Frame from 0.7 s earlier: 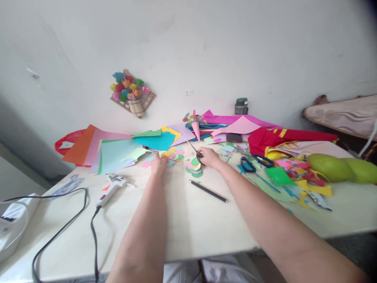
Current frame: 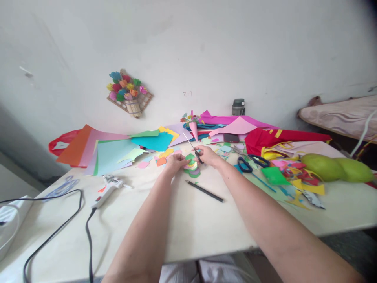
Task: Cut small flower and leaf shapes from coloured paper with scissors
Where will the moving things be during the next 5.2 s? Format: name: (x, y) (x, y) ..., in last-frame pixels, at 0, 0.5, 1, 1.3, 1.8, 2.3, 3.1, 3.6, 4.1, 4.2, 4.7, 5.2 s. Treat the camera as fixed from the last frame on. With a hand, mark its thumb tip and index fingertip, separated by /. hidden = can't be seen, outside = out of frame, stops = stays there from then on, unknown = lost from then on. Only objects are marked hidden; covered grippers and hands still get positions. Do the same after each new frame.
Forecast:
black-handled scissors: (194, 149) (193, 153) (195, 147) (195, 146) (195, 151) (192, 157) stops
green paper circle: (190, 159) (191, 160) (190, 159) (189, 157) (184, 152) (181, 153) stops
left hand: (193, 161)/(185, 162) (188, 159)/(188, 159) (188, 155)/(187, 158) (190, 156)/(186, 159) (186, 151)/(182, 154) (182, 151)/(178, 154) stops
right hand: (195, 160)/(192, 152) (194, 163)/(192, 157) (192, 158)/(194, 150) (193, 156)/(193, 148) (190, 155)/(192, 154) (189, 158)/(194, 162) stops

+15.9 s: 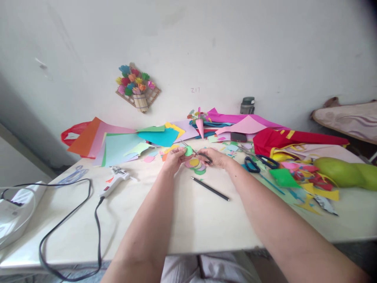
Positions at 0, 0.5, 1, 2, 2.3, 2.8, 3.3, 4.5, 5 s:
black-handled scissors: (198, 154) (197, 154) (198, 152) (202, 146) (201, 144) (204, 143) (202, 145) (199, 152) (199, 154)
green paper circle: (188, 151) (188, 151) (187, 150) (193, 157) (193, 154) (190, 152) (192, 155) (185, 147) (184, 147)
left hand: (188, 149)/(185, 151) (187, 149)/(184, 151) (186, 149)/(183, 151) (194, 154)/(191, 154) (193, 152)/(192, 153) (191, 151)/(188, 151) (194, 154)/(190, 154) (186, 149)/(183, 150) (185, 148)/(183, 150)
right hand: (198, 158)/(196, 158) (194, 157)/(197, 159) (195, 156)/(197, 157) (198, 153)/(198, 147) (199, 152)/(199, 143) (198, 149)/(202, 143) (198, 152)/(198, 144) (195, 155)/(200, 160) (196, 159)/(200, 161)

